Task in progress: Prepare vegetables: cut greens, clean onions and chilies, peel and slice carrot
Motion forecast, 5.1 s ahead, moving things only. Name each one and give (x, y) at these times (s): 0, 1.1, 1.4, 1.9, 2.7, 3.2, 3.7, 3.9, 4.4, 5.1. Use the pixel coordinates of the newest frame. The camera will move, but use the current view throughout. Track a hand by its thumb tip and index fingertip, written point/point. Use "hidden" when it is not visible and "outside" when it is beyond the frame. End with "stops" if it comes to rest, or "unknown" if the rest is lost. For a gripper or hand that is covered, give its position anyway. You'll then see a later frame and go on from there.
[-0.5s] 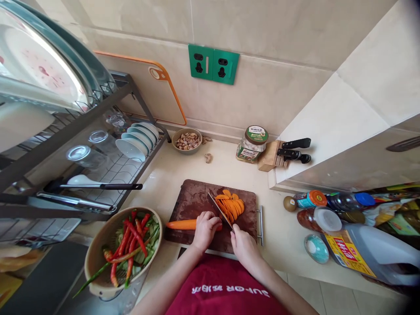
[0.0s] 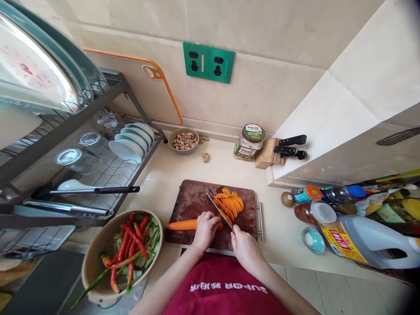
kitchen cleaver: (221, 213) (222, 212) (220, 210) (218, 211) (217, 212) (217, 211) (215, 211) (217, 215) (215, 215) (212, 211)

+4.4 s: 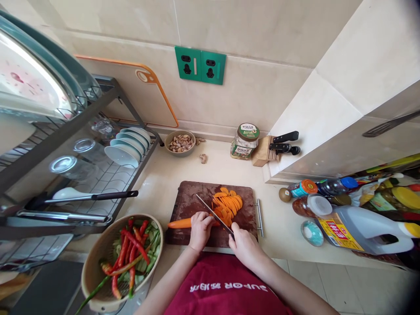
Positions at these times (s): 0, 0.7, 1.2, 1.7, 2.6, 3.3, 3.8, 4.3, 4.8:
kitchen cleaver: (215, 214) (213, 210) (213, 210) (212, 210) (208, 214) (208, 216) (206, 216) (220, 208) (215, 212)

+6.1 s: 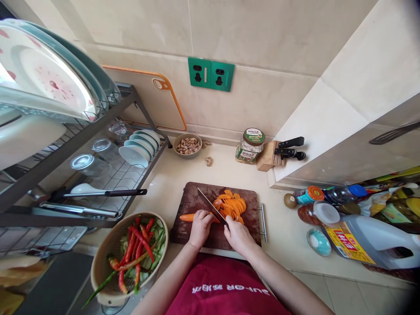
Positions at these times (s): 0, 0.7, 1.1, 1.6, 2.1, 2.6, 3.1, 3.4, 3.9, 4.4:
left hand: (214, 218)/(215, 219) (212, 217)/(214, 217) (211, 217)/(213, 218) (210, 217)/(212, 217) (209, 217)/(212, 217) (207, 216)/(211, 215) (207, 216)/(210, 216) (206, 217)/(209, 218) (203, 219)/(205, 213) (212, 215)/(213, 217)

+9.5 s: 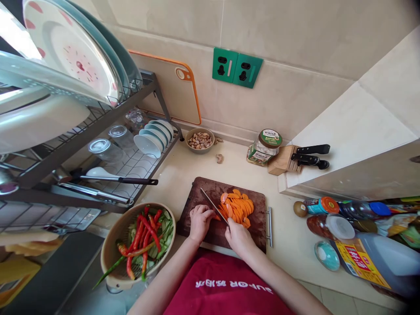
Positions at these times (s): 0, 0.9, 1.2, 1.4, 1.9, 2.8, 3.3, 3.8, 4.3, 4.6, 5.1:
kitchen cleaver: (215, 208) (213, 209) (214, 209) (212, 208) (209, 207) (209, 208) (206, 209) (206, 211) (206, 211) (208, 213) (208, 214)
peeled carrot: (213, 215) (211, 216) (212, 215) (211, 215) (209, 216) (207, 215) (206, 214) stops
left hand: (214, 214)/(215, 216) (211, 213)/(213, 215) (210, 214)/(213, 215) (210, 214)/(213, 214) (208, 213)/(211, 214) (207, 214)/(209, 214) (205, 214)/(209, 213) (204, 214)/(208, 213) stops

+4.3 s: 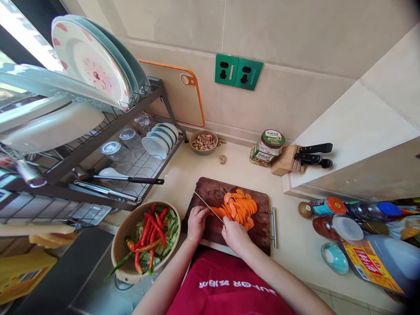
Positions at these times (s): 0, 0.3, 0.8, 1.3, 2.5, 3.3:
kitchen cleaver: (210, 208) (211, 211) (212, 211) (212, 212) (217, 208) (223, 220)
left hand: (207, 212)/(211, 212) (207, 212)/(210, 212) (206, 212)/(209, 212) (206, 212)/(209, 213) (209, 212)/(212, 213) (260, 226)/(262, 220)
right hand: (227, 226)/(225, 226) (229, 229)/(227, 229) (229, 228)/(227, 229) (230, 227)/(229, 228) (230, 228)/(230, 231) (264, 241)/(260, 239)

